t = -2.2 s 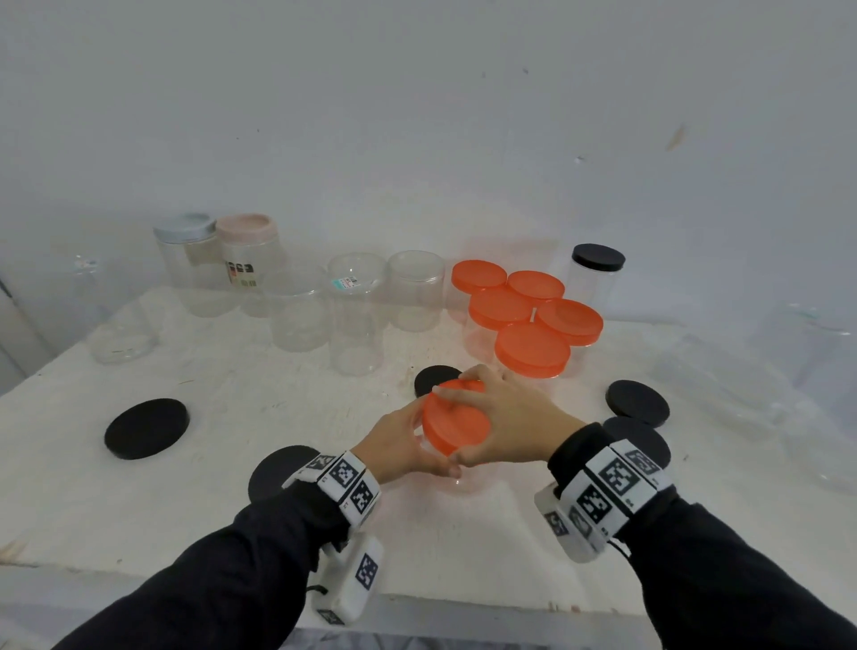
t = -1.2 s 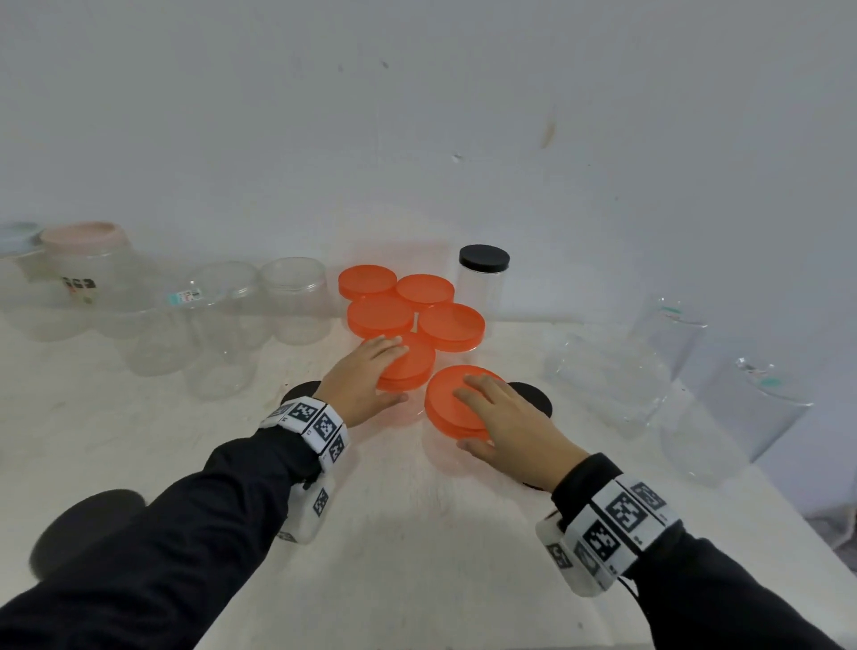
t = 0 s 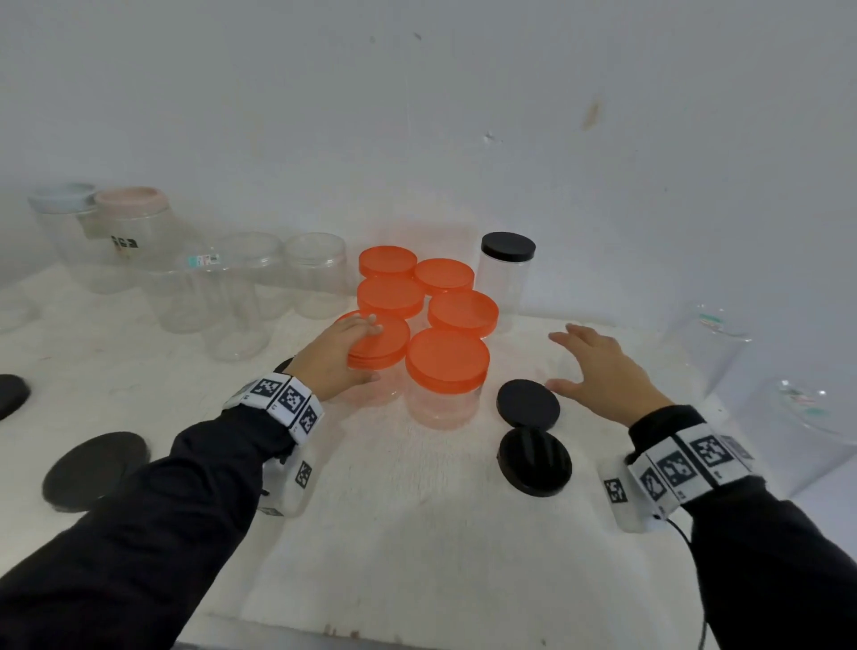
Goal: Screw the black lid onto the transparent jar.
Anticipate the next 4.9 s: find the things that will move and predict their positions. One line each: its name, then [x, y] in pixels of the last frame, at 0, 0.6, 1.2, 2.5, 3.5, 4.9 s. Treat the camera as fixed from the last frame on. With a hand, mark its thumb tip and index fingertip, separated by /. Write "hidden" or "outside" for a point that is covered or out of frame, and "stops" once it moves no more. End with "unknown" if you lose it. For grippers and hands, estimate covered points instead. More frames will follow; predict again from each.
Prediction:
transparent jar with orange lid: [375, 358] [358, 347] stops
black lid: [534, 461] [534, 461] [531, 478] [269, 362] [352, 368] [345, 370]
tall transparent jar: [609, 385] [609, 385] [599, 381] [361, 423] [353, 440] [340, 452]
left hand: [379, 374]/[381, 323] [460, 360]/[464, 311] [528, 503]/[559, 448] [281, 400]/[277, 335] [365, 414]/[364, 334] [359, 436]/[346, 367]
right hand: [544, 381]/[551, 330] [597, 404]/[593, 338] [584, 411]/[628, 345] [361, 465]/[380, 379] [360, 468]/[371, 377] [358, 412]/[281, 379]

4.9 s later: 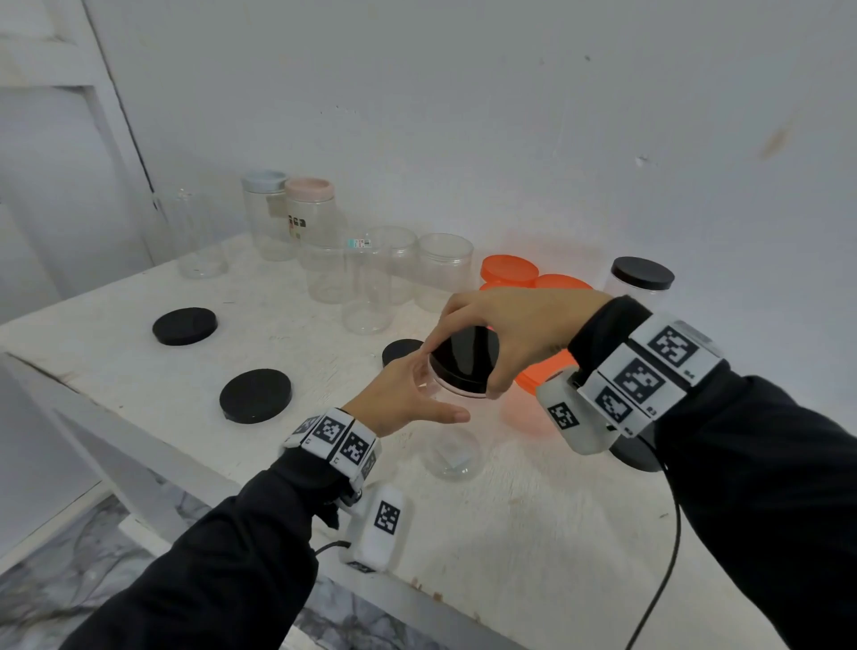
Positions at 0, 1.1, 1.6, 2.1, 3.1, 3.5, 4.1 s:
black lid: [466, 358] [472, 366] [472, 366] [472, 367] [481, 367] [479, 368] [720, 332]
tall transparent jar: [455, 426] [456, 433] [458, 432] [461, 433] [463, 432] [465, 434] [673, 407]
left hand: [476, 416]/[470, 354] [472, 416]/[470, 356] [472, 417]/[468, 358] [475, 417]/[471, 357] [475, 420]/[472, 362] [483, 421]/[474, 363] [577, 384]/[572, 322]
right hand: [481, 393]/[420, 350] [430, 376]/[452, 336] [444, 395]/[433, 341] [472, 405]/[427, 348] [460, 400]/[425, 343] [451, 385]/[431, 336] [687, 342]/[668, 295]

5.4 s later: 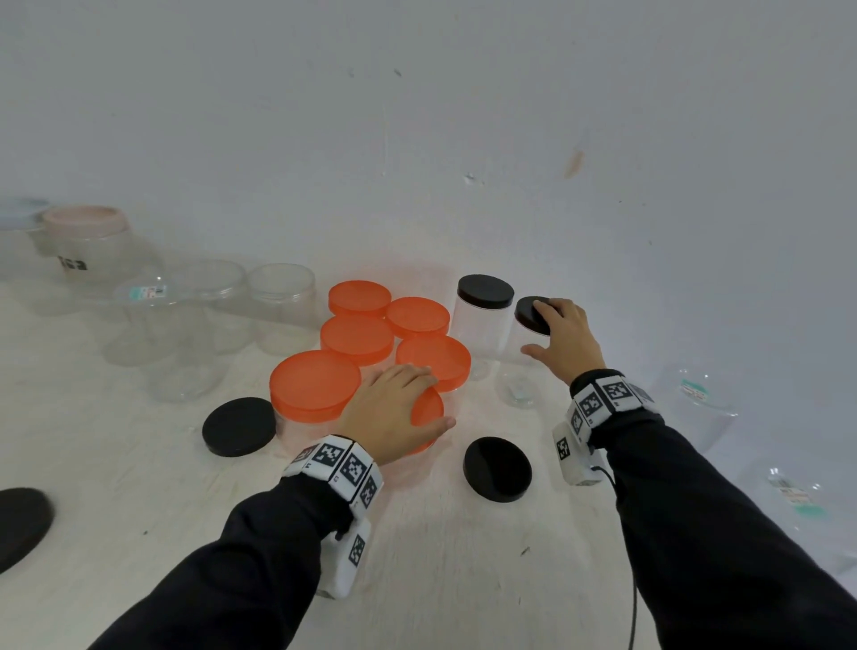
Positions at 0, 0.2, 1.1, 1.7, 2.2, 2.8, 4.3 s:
tall transparent jar: [525, 365] [524, 363] [542, 372] stops
black lid: [497, 469] [497, 469] [497, 469] [506, 468] [506, 469] [481, 374] [377, 399]
tall transparent jar: [790, 516] [790, 516] [790, 516] [790, 516] [723, 547] [679, 458] [400, 530]
left hand: [453, 419]/[440, 374] [452, 419]/[439, 374] [454, 402]/[433, 361] [541, 497]/[547, 436] [521, 512]/[527, 450] [513, 431]/[506, 352] [392, 471]/[397, 381]
right hand: [525, 346]/[539, 304] [521, 344]/[539, 302] [641, 472]/[647, 418] [717, 527]/[737, 442] [700, 548]/[718, 458] [666, 498]/[735, 435] [400, 561]/[424, 485]

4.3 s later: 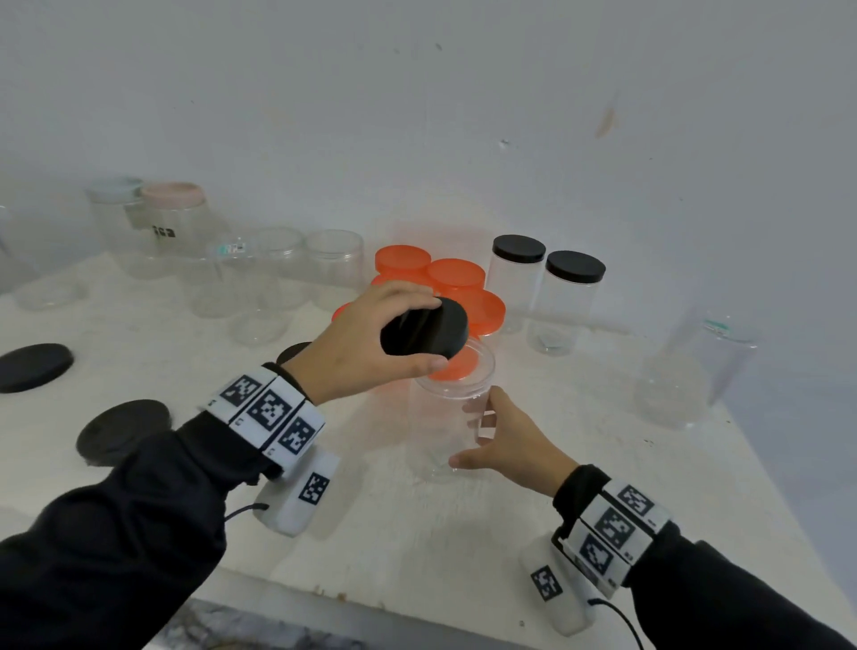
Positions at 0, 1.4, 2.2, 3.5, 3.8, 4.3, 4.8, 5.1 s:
black lid: [424, 330] [445, 360] [450, 365] [450, 367] [450, 369] [448, 373] [449, 372] [502, 375]
tall transparent jar: [449, 413] [438, 431] [440, 436] [440, 437] [440, 439] [439, 441] [443, 441] [492, 438]
left hand: [444, 359]/[444, 301] [460, 414]/[452, 345] [458, 418]/[452, 352] [460, 419]/[454, 351] [459, 417]/[456, 349] [457, 423]/[453, 357] [455, 429]/[461, 356] [435, 412]/[452, 367]
right hand: [446, 458]/[464, 402] [462, 396]/[399, 348] [412, 380]/[433, 339] [412, 389]/[415, 344] [420, 395]/[404, 339] [420, 396]/[398, 347] [428, 400]/[402, 342] [499, 412]/[462, 338]

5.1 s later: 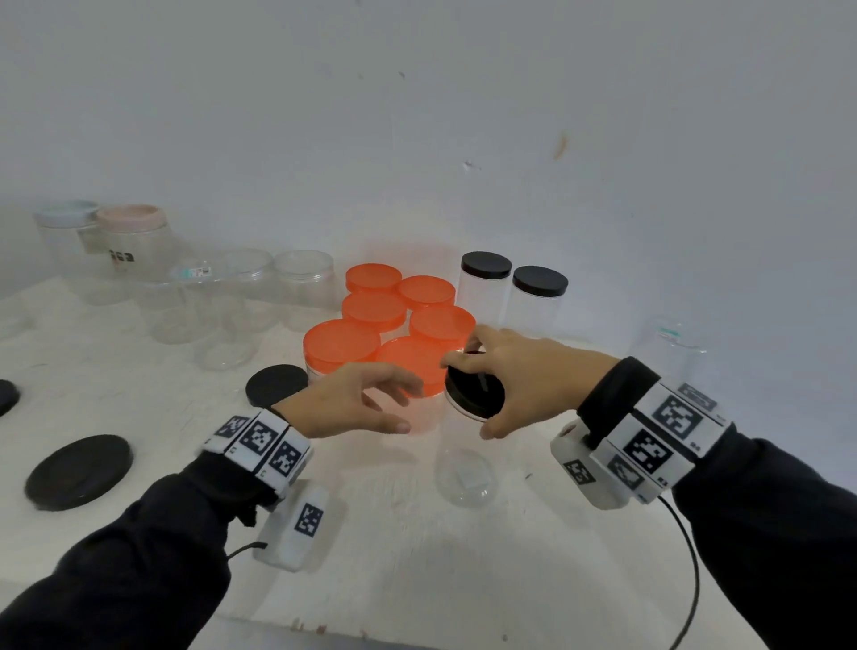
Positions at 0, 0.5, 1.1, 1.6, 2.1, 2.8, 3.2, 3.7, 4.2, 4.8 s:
black lid: [475, 390] [519, 339] [504, 300] [503, 294] stops
tall transparent jar: [469, 453] [510, 398] [496, 351] [496, 345] stops
black lid: [79, 472] [79, 472] [79, 472] [79, 472] [79, 472] [79, 472] [79, 472] [79, 472] [89, 470] [59, 452]
tall transparent jar: [666, 355] [666, 355] [666, 355] [666, 355] [666, 355] [656, 373] [537, 252] [219, 274] [96, 325] [103, 363]
left hand: [411, 431]/[427, 385] [454, 357]/[444, 341] [453, 364]/[445, 342] [452, 364]/[444, 341] [451, 364]/[442, 342] [459, 361]/[445, 338] [375, 329]/[378, 309] [133, 426]/[143, 388] [80, 507]/[123, 422] [41, 486]/[92, 416]
right hand: [474, 427]/[435, 356] [507, 371]/[507, 315] [500, 329]/[499, 288] [494, 313]/[500, 273] [623, 332]/[643, 298] [617, 371]/[613, 303] [528, 307]/[568, 234] [306, 331]/[325, 258] [184, 400]/[224, 315] [157, 434]/[213, 376]

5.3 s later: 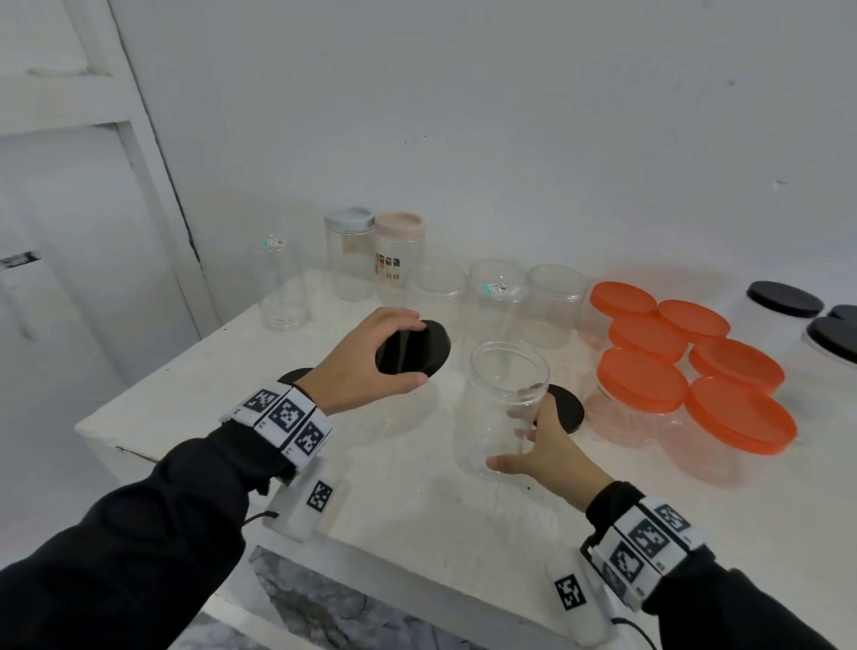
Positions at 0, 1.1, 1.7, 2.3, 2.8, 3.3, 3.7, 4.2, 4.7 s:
black lid: [412, 350] [495, 363] [486, 360] [486, 367] [489, 369] [485, 366] [490, 369] stops
tall transparent jar: [501, 406] [472, 422] [456, 426] [450, 426] [451, 426] [446, 422] [448, 422] [450, 425] [457, 428]
left hand: [425, 376]/[430, 325] [505, 391]/[508, 339] [498, 419]/[479, 348] [488, 416]/[487, 355] [493, 419]/[484, 356] [489, 420]/[488, 354] [493, 420]/[485, 354] stops
right hand: [483, 457]/[517, 396] [476, 445]/[504, 406] [474, 391]/[457, 310] [498, 394]/[444, 344] [460, 387]/[458, 338] [488, 406]/[444, 346] [438, 368]/[492, 348] [440, 371]/[486, 344] [448, 377]/[474, 336]

